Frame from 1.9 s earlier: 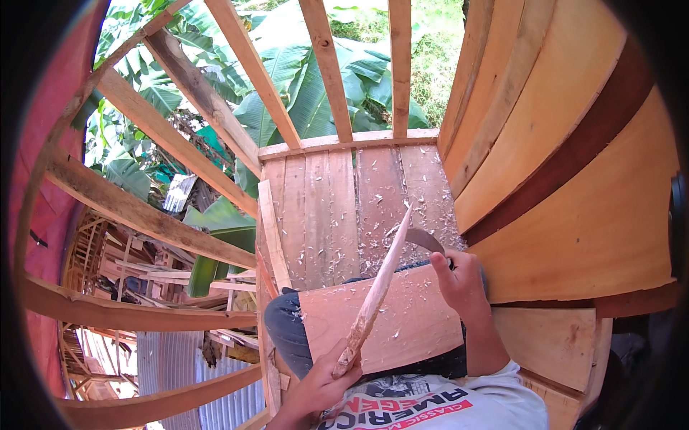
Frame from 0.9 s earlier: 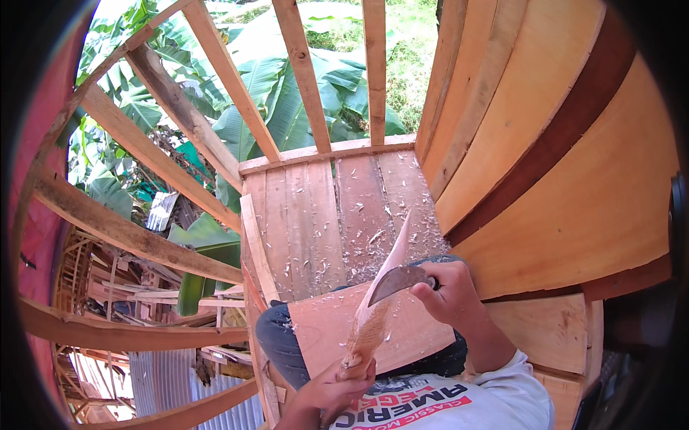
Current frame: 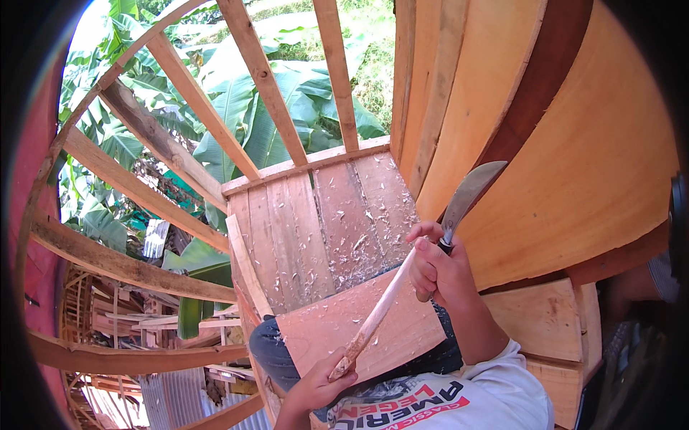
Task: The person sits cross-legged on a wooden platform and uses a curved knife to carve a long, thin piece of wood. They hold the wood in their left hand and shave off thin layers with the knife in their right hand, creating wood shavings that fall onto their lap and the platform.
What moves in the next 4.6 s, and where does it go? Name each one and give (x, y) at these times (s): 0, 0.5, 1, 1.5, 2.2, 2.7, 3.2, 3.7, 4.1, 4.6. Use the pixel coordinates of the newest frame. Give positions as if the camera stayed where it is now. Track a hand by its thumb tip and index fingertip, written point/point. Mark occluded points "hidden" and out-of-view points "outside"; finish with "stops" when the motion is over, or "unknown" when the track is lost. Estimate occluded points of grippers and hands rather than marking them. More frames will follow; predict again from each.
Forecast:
tapered carved wood piece: (375, 318) (355, 320) (350, 306) (361, 313) (350, 306) (363, 318) (362, 308) (365, 311) (367, 310) (345, 304)
curved knife: (454, 215) (449, 221) (412, 244) (417, 243) (391, 276) (405, 257) (387, 290) (393, 283) (394, 281) (378, 303)
left hand: (357, 376)/(353, 369) (339, 376)/(332, 368) (338, 366)/(328, 351) (342, 369)/(322, 350) (347, 364)/(321, 355) (355, 368)/(329, 357) (360, 360)/(338, 348) (367, 354)/(359, 344) (376, 351)/(358, 341) (353, 346)/(328, 336)
right hand: (419, 238)/(411, 244) (410, 240)/(404, 243) (397, 266)/(391, 288) (403, 263)/(417, 269) (387, 286)/(409, 283) (398, 271)/(415, 276) (364, 310)/(365, 311) (366, 310)/(365, 313) (367, 310)/(368, 312) (374, 313)/(385, 315)

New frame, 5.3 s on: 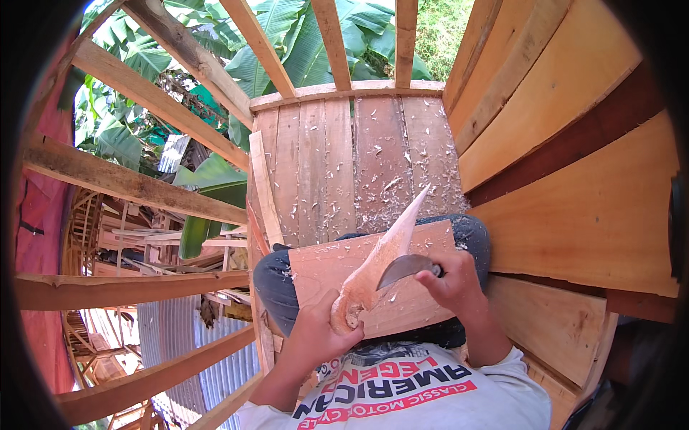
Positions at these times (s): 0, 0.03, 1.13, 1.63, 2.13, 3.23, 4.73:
curved knife: (417, 264) (411, 268) (425, 242) (415, 262) (404, 274) (411, 268) (424, 253)
right hand: (414, 269)/(436, 269) (407, 274)/(430, 271) (417, 254)/(429, 253) (408, 269)/(428, 262) (397, 285)/(417, 278) (407, 272)/(426, 268) (414, 258)/(430, 258)

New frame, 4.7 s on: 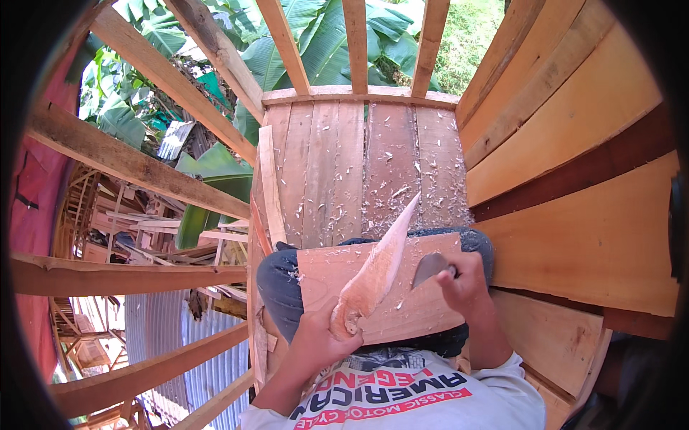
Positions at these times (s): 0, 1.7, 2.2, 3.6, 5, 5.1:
tapered carved wood piece: (376, 276) (406, 284) (392, 269) (410, 275) (400, 284) (400, 288)
curved knife: (437, 264) (483, 206) (463, 230) (424, 246) (436, 256) (473, 220)
left hand: (363, 335)/(354, 304) (382, 335)/(378, 331) (376, 328)/(371, 319) (386, 329)/(381, 321) (382, 337)/(376, 327) (379, 339)/(371, 328)
right hand: (429, 269)/(440, 269) (470, 215)/(475, 232) (457, 239)/(465, 252) (423, 256)/(434, 267) (423, 265)/(442, 268) (456, 233)/(463, 248)

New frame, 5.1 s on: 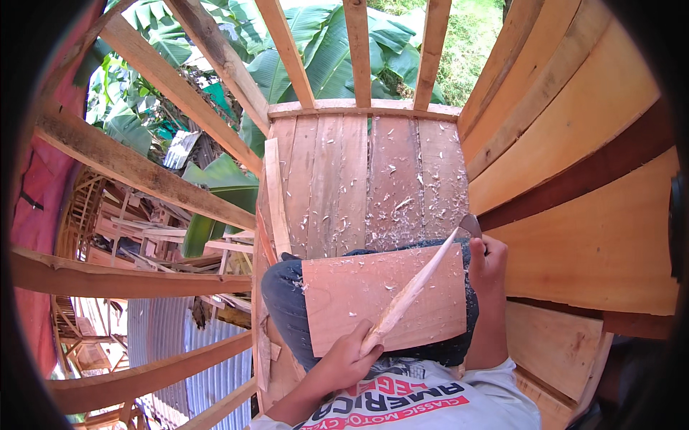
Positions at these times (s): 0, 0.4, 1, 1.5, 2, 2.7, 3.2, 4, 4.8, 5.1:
tapered carved wood piece: (404, 298) (400, 291) (397, 279) (397, 290) (391, 290) (396, 291) (387, 288) (394, 288) (394, 281) (397, 279)
curved knife: (475, 231) (460, 241) (403, 297) (446, 247) (434, 266) (455, 235) (440, 268) (393, 316) (397, 301) (405, 293)
left hand: (381, 347)/(374, 336) (378, 345)/(374, 336) (375, 336)/(367, 325) (376, 344)/(368, 334) (370, 340)/(363, 328) (372, 340)/(367, 331) (369, 338)/(363, 327) (378, 344)/(372, 331) (379, 336)/(375, 325) (380, 343)/(378, 333)
right hand: (458, 244)/(465, 259) (447, 250)/(455, 261) (399, 299)/(422, 291) (432, 260)/(450, 265) (416, 277)/(437, 275) (439, 247)/(457, 257) (423, 279)/(445, 276) (387, 327)/(417, 312) (393, 310)/(425, 296) (402, 300)/(430, 288)

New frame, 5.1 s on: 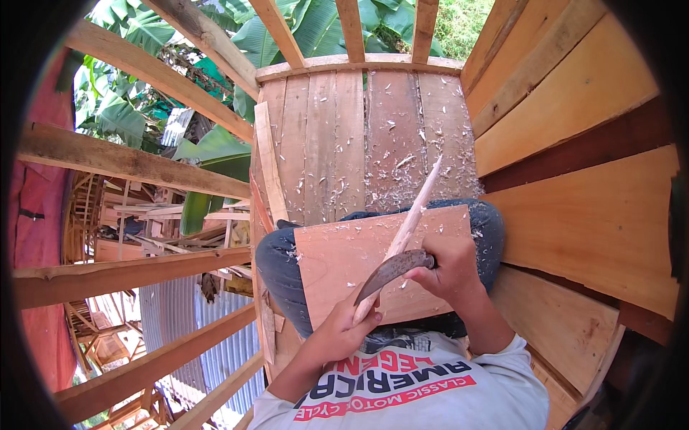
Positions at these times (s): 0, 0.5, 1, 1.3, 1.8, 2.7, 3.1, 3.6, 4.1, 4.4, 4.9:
tapered carved wood piece: (396, 246) (400, 264) (373, 243) (382, 238) (384, 236) (381, 235) (362, 242) (359, 242) (346, 245) (364, 254) (371, 248)
curved knife: (405, 262) (480, 201) (410, 253) (395, 273) (406, 261) (392, 266) (409, 246) (398, 240) (385, 264) (399, 240) (417, 218)
left hand: (380, 317)/(377, 306) (379, 327)/(380, 315) (362, 301)/(346, 285) (367, 299)/(342, 279) (363, 306)/(339, 289) (369, 302)/(344, 286) (359, 305)/(338, 291) (354, 312)/(333, 295) (350, 313)/(323, 300) (360, 316)/(336, 301) (366, 313)/(340, 301)
right hand: (401, 272)/(432, 256) (462, 217)/(473, 230) (404, 262)/(421, 266) (390, 286)/(412, 272) (398, 276)/(434, 260) (393, 275)/(421, 264) (406, 258)/(435, 258) (391, 253)/(430, 247) (387, 271)/(419, 262) (392, 251)/(430, 242) (409, 230)/(447, 228)

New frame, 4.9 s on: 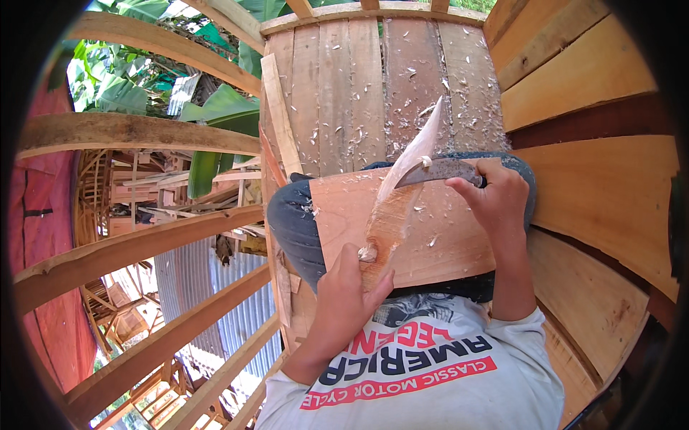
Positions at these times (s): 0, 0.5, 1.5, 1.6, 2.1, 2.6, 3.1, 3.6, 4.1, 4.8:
tapered carved wood piece: (397, 201) (387, 205) (390, 199) (391, 199) (417, 233) (397, 218) (395, 237) (369, 193) (372, 206) (410, 235)
curved knife: (449, 169) (448, 159) (424, 207) (424, 205) (514, 114) (436, 184) (547, 103) (407, 207) (429, 176) (521, 85)
left hand: (391, 275)/(362, 261) (387, 278)/(359, 267) (393, 279)/(360, 266) (393, 280)/(360, 267) (394, 294)/(367, 281) (394, 284)/(366, 274) (386, 299)/(362, 286) (380, 278)/(353, 258) (381, 285)/(354, 266) (386, 303)/(367, 282)
right hand: (440, 182)/(480, 182) (450, 157)/(484, 170) (421, 217)/(462, 207) (424, 211)/(465, 202) (503, 128)/(518, 157) (425, 204)/(458, 199) (525, 114)/(531, 150) (406, 223)/(441, 214) (423, 195)/(467, 185) (506, 97)/(519, 133)

